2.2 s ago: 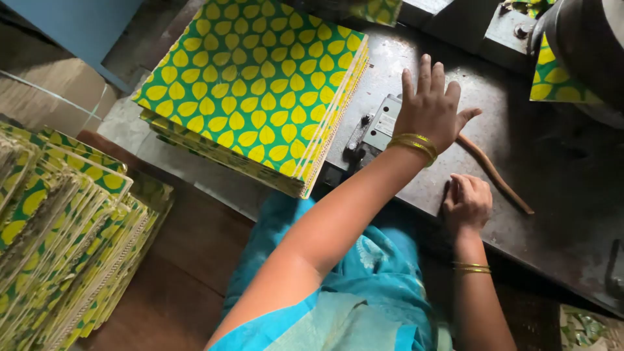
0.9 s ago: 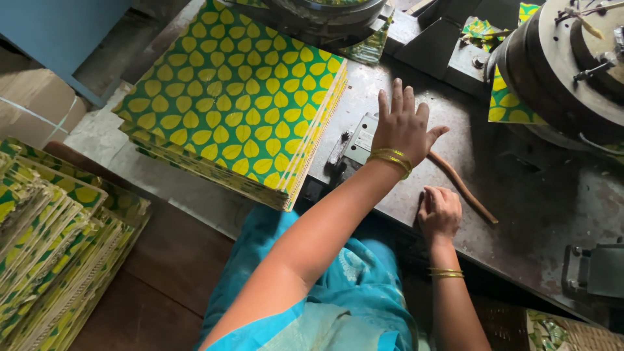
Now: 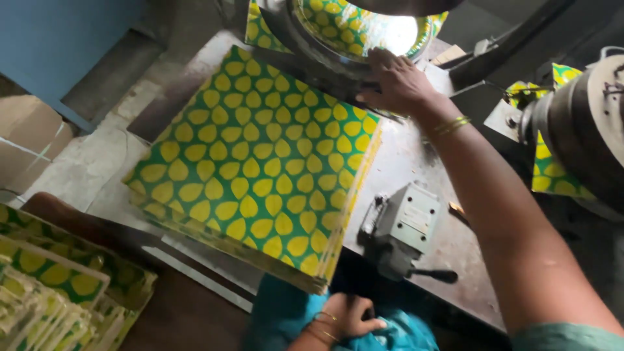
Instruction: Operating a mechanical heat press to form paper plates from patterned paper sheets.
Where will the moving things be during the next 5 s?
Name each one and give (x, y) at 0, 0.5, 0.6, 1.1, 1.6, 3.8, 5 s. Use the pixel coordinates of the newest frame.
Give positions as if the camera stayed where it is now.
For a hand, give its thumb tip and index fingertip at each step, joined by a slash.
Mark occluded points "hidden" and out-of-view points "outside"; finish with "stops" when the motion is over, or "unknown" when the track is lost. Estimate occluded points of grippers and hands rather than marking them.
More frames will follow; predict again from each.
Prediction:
leaf-patterned paper plate: (361, 21) (369, 38) (358, 46) (255, 231) (252, 234) (475, 317) outside
patterned paper offcut with long strip: hidden hidden hidden (400, 180) (422, 170) stops
left hand: (384, 325)/(367, 314) (388, 318)/(371, 310) (392, 315)/(375, 305) (346, 315)/(352, 312) (240, 313)/(167, 299) (275, 300)/(273, 301) (277, 317)/(289, 257)
right hand: (362, 99)/(370, 51) (361, 77)/(364, 66) (348, 95)/(345, 81) (209, 347)/(195, 256) outside/(246, 325) outside outside

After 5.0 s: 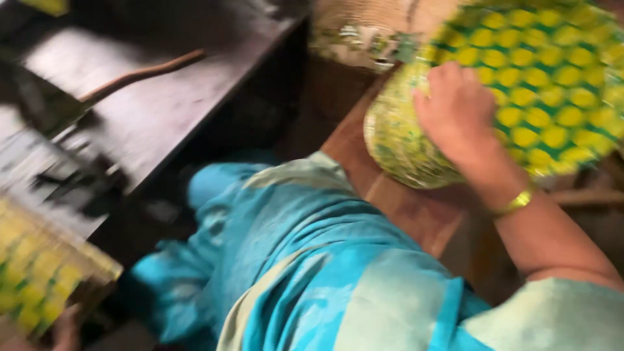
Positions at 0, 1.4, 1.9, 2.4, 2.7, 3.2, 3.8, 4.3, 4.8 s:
black valve lever: (103, 173) (103, 173) (103, 173) (103, 173) (103, 173) (103, 173) hidden hidden (158, 190)
left hand: (121, 302)/(55, 286) (158, 320)/(142, 332) (160, 316)/(149, 320) (155, 322)/(151, 321) (152, 322)/(151, 322) (155, 322)/(151, 323) (161, 309)/(160, 314) (166, 279)/(161, 273) (201, 270)/(201, 258)
right hand: (414, 94)/(433, 85) outside outside outside outside outside (121, 220)/(140, 223) (146, 212)/(142, 214) (143, 212)/(141, 209)

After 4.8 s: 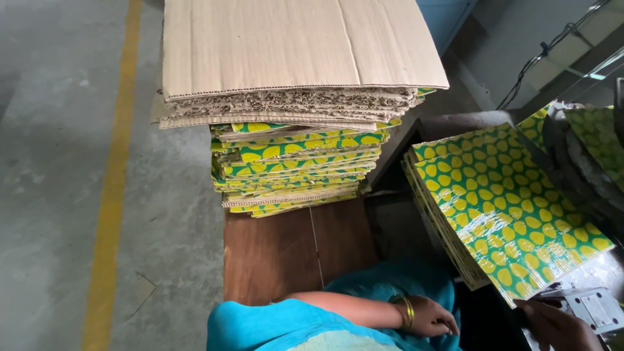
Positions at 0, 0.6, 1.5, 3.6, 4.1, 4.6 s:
black valve lever: (522, 317) (520, 321) (559, 322) outside stops
left hand: (446, 331)/(455, 334) (445, 331)/(451, 334) (460, 332)/(465, 333) (444, 320)/(450, 319) (465, 325)/(470, 326) (468, 321)/(474, 323)
right hand: (525, 315)/(522, 308) (524, 320)/(523, 315) (539, 318)/(534, 314) unknown

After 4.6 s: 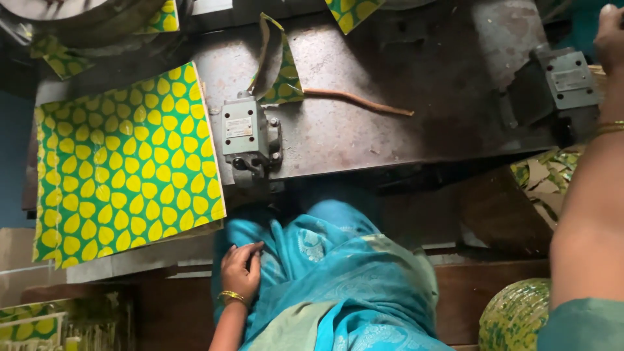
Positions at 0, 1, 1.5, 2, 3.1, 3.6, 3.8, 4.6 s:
black valve lever: hidden (609, 125) (617, 104) stops
right hand: (609, 16)/(603, 24) outside (480, 27)/outside (421, 12)/outside outside outside outside outside

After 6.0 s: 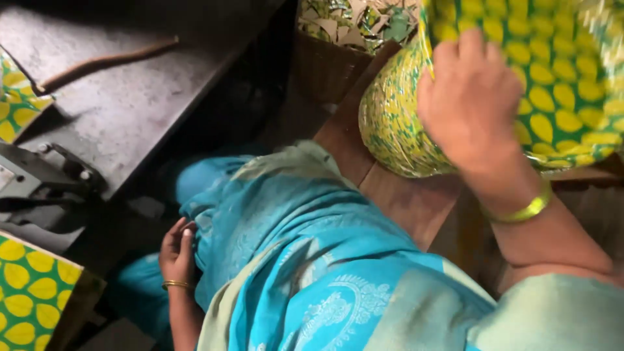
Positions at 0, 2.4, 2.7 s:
bent wooden stick: (107, 61) outside outside
right hand: (422, 79)/(442, 70) outside outside

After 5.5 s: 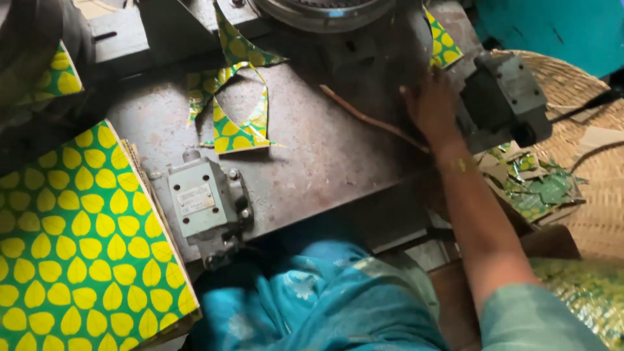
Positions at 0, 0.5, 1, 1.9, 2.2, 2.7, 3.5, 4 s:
patterned paper offcut with long strip: (203, 93) (203, 93) (203, 93) (203, 93) (203, 93) (203, 93) (247, 145) (242, 205)
patterned paper corner offcut: (239, 132) (239, 132) (239, 132) (255, 130) (259, 135) (259, 135) (274, 184) (257, 241)
patterned paper corner offcut: (239, 47) (239, 47) (239, 47) (239, 47) (239, 47) (225, 47) (319, 192) (334, 236)
patterned paper corner offcut: (442, 47) (412, 22) (418, 138) hidden hidden hidden hidden hidden
right hand: (402, 88)/(428, 68) (409, 41)/(425, 29) (453, 41)/(450, 52) (234, 127)/(234, 68) (240, 101)/(242, 68) (267, 62)/(262, 49) (295, 212)/(274, 152) (275, 248)/(257, 213)

